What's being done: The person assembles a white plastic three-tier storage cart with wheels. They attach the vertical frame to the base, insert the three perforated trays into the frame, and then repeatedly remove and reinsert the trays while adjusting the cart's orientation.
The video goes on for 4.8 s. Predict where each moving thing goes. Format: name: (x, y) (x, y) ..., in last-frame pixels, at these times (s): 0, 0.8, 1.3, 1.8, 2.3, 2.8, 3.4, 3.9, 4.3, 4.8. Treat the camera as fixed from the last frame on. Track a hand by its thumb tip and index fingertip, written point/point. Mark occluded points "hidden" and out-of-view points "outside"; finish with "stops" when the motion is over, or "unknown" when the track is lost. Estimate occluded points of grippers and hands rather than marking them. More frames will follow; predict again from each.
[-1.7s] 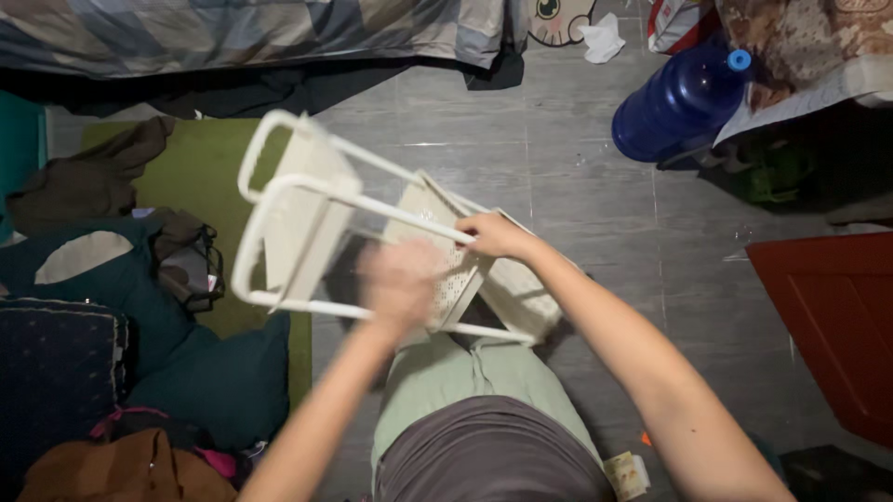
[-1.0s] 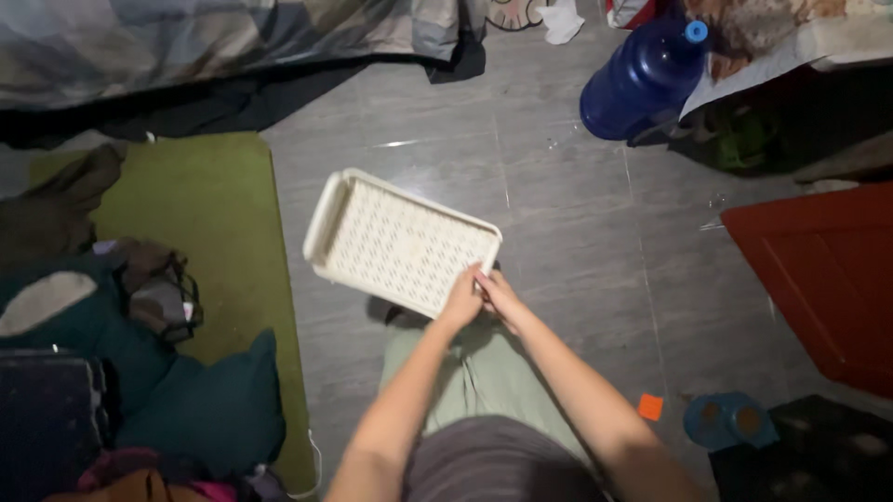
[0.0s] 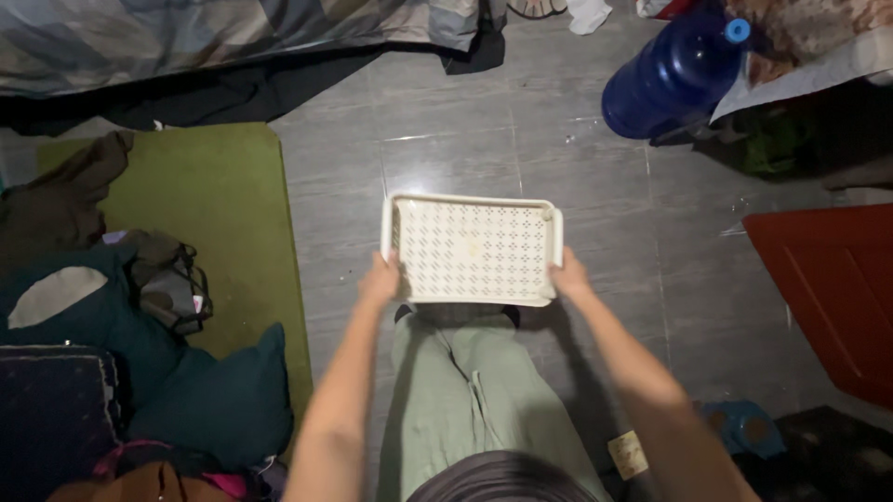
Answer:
white three-tier storage cart: (472, 251) (377, 279) (532, 256) (433, 251) (477, 214) (501, 232) (478, 204) (430, 209) (401, 214) (399, 209)
left hand: (392, 253)/(382, 260) (291, 295)/(283, 302) (459, 246)/(446, 242) (365, 270)/(353, 267) (463, 222)/(447, 216) (471, 209)/(471, 195) (348, 228)/(383, 219) (365, 205)/(376, 225) (348, 200)/(358, 227) (330, 198)/(339, 231)
right hand: (546, 260)/(556, 243) (452, 282)/(459, 266) (601, 282)/(609, 275) (506, 272)/(518, 252) (475, 281)/(485, 238) (481, 240)/(479, 233) (559, 242)/(553, 234) (616, 237)/(630, 218) (504, 250)/(511, 222) (476, 265)/(503, 260)

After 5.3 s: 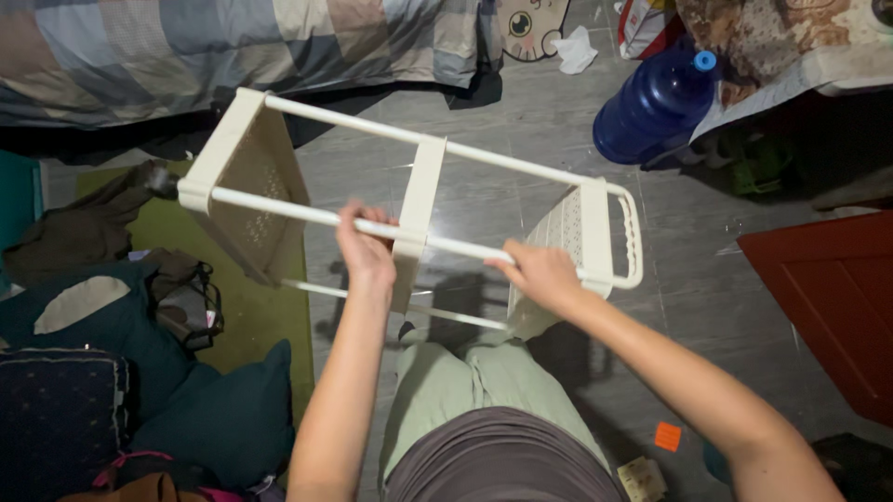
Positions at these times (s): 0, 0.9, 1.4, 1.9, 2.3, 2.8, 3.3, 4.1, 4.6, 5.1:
white three-tier storage cart: (416, 216) (419, 245) (416, 240) (413, 228) (448, 229) (454, 224) (443, 254) (462, 296) (453, 237) (448, 254)
left hand: (351, 200)/(358, 224) (310, 202)/(321, 239) (302, 211)/(317, 238) (291, 221)/(306, 240) (336, 215)/(345, 235) (348, 228)/(348, 264) (330, 243)/(335, 270) (355, 275)/(355, 310) (354, 260)/(334, 257) (378, 189)/(382, 225)
right hand: (489, 264)/(512, 263) (511, 258)/(531, 267) (510, 253)/(516, 265) (508, 266)/(536, 294) (507, 276)/(513, 281) (488, 289)/(507, 287) (488, 304)/(503, 329) (515, 255)/(527, 240) (496, 231)/(510, 232) (492, 262)/(512, 263)

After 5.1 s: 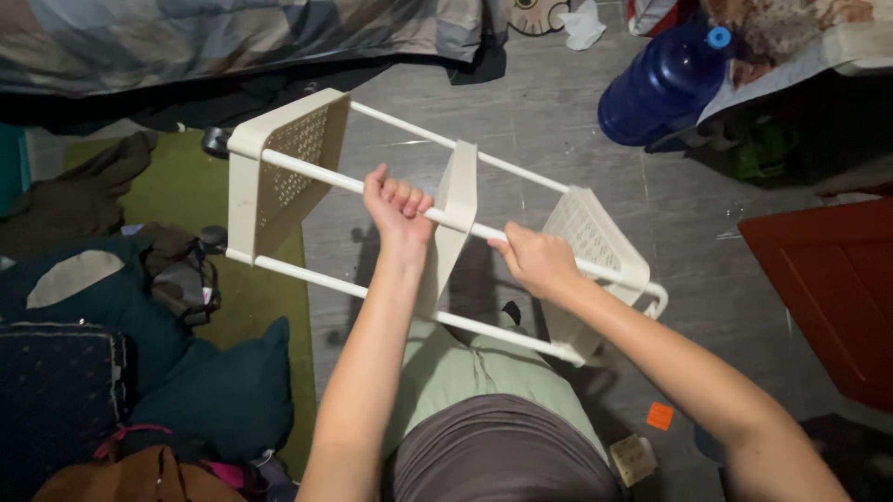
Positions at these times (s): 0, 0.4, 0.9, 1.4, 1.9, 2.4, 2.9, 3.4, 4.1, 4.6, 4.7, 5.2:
white three-tier storage cart: (451, 234) (460, 237) (467, 248) (454, 266) (457, 267) (459, 266) (460, 262) (437, 261) (446, 258) (465, 238) (477, 230) (517, 219)
left hand: (380, 166)/(384, 202) (392, 204)/(386, 238) (393, 220)/(389, 251) (390, 222)/(388, 254) (390, 219)/(391, 247) (383, 221)/(386, 250) (391, 218)/(389, 249) (375, 203)/(376, 234) (374, 202)/(374, 233) (372, 201)/(373, 236) (374, 202)/(374, 236) (396, 209)/(409, 226)
right hand: (495, 242)/(515, 245) (494, 271)/(518, 296) (488, 299)/(500, 305) (489, 285)/(514, 285) (491, 278)/(510, 294) (493, 280)/(517, 303) (498, 273)/(533, 293) (492, 267)/(498, 266) (490, 260)/(507, 286) (488, 269)/(510, 296) (484, 276)/(507, 301) (490, 282)/(501, 310)

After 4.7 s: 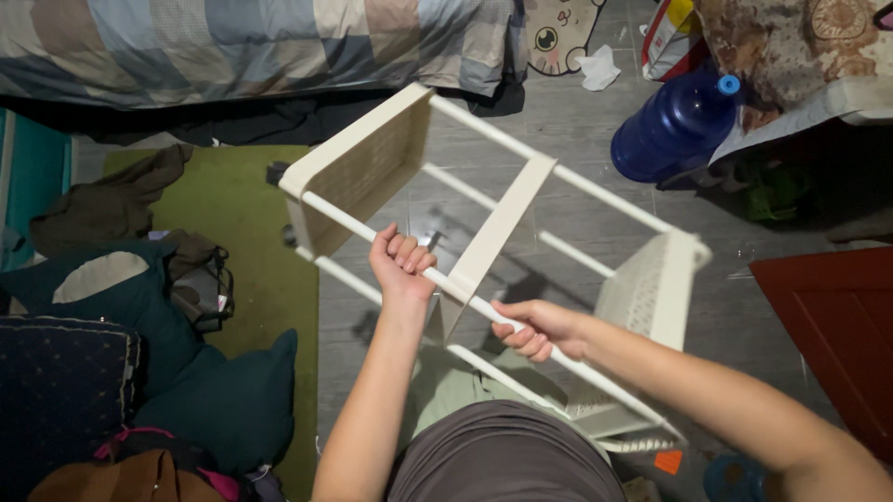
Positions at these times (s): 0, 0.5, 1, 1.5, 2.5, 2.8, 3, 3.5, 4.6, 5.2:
white three-tier storage cart: (488, 258) (528, 250) (457, 268) (432, 241) (440, 260) (440, 261) (438, 257) (453, 269) (473, 222) (453, 212)
left hand: (392, 226)/(389, 258) (411, 233)/(423, 251) (394, 218)/(404, 249) (368, 205)/(375, 238) (381, 213)/(389, 243) (384, 207)/(388, 239) (386, 209)/(388, 240) (412, 213)/(404, 243) (379, 288)/(397, 291) (334, 235)/(365, 244)
right hand: (494, 303)/(515, 329) (499, 310)/(508, 338) (497, 290)/(510, 281) (477, 242)/(499, 234) (492, 232)/(508, 226) (494, 239)/(513, 238) (497, 245)/(515, 250) (502, 271)/(532, 299) (554, 138)/(571, 129) (511, 230)/(524, 218)

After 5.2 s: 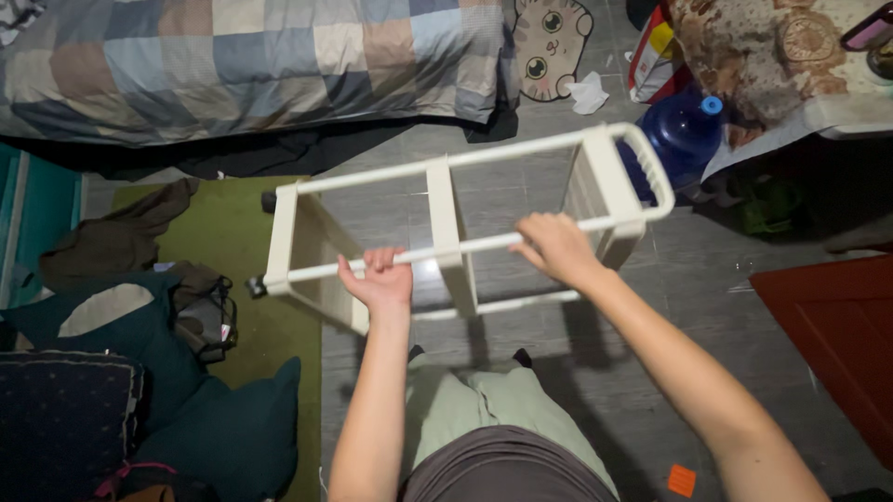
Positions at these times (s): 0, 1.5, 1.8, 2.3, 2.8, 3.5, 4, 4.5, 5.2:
white three-tier storage cart: (453, 234) (450, 289) (449, 283) (443, 268) (451, 301) (459, 282) (460, 292) (465, 307) (465, 310)
left hand: (337, 258)/(368, 267) (393, 269)/(397, 283) (395, 265)/(400, 277) (402, 264)/(408, 278) (384, 270)/(393, 293) (389, 288)/(391, 310) (383, 303)/(386, 323) (401, 325)/(411, 327) (429, 328)/(422, 325)
right hand: (510, 251)/(523, 239) (475, 320)/(492, 345) (476, 318)/(500, 344) (467, 312)/(476, 297) (467, 313)/(480, 317) (472, 328)/(484, 327) (473, 342)/(486, 346) (480, 334)/(487, 324) (477, 332)/(489, 323)

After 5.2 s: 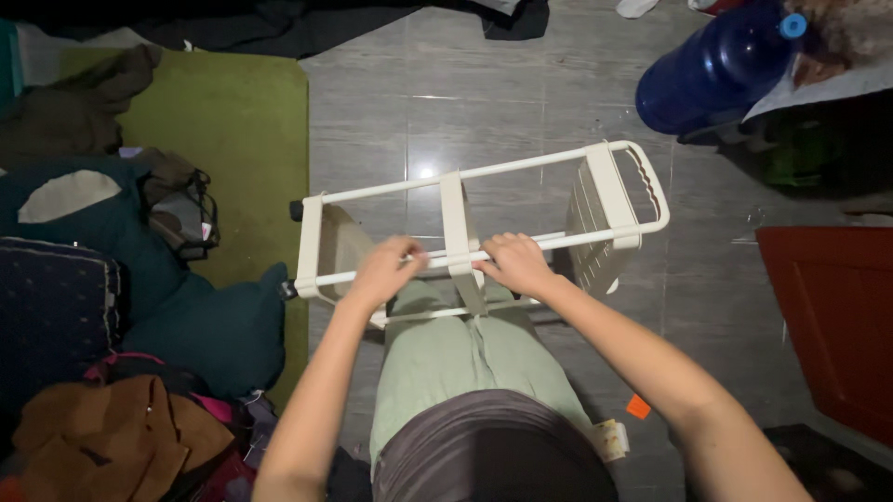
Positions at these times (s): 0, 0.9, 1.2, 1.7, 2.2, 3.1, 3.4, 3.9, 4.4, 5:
white three-tier storage cart: (465, 241) (466, 255) (469, 258) (467, 265) (474, 259) (462, 219) (471, 228) (475, 249) (477, 261) (460, 248)
left hand: (423, 258)/(416, 252) (452, 291)/(439, 294) (455, 293)/(441, 298) (450, 303)/(439, 305) (429, 239)/(430, 214) (434, 241)/(424, 243) (441, 242)/(431, 241) (470, 260)/(445, 265) (471, 268)/(446, 264) (449, 278)/(438, 271)
right hand: (475, 266)/(489, 256) (480, 263)/(507, 284) (484, 265)/(510, 290) (482, 279)/(505, 298) (499, 283)/(527, 304) (517, 228)/(523, 207) (505, 240)/(512, 231) (499, 244)/(510, 237) (498, 247)/(507, 249) (484, 255)/(495, 259)

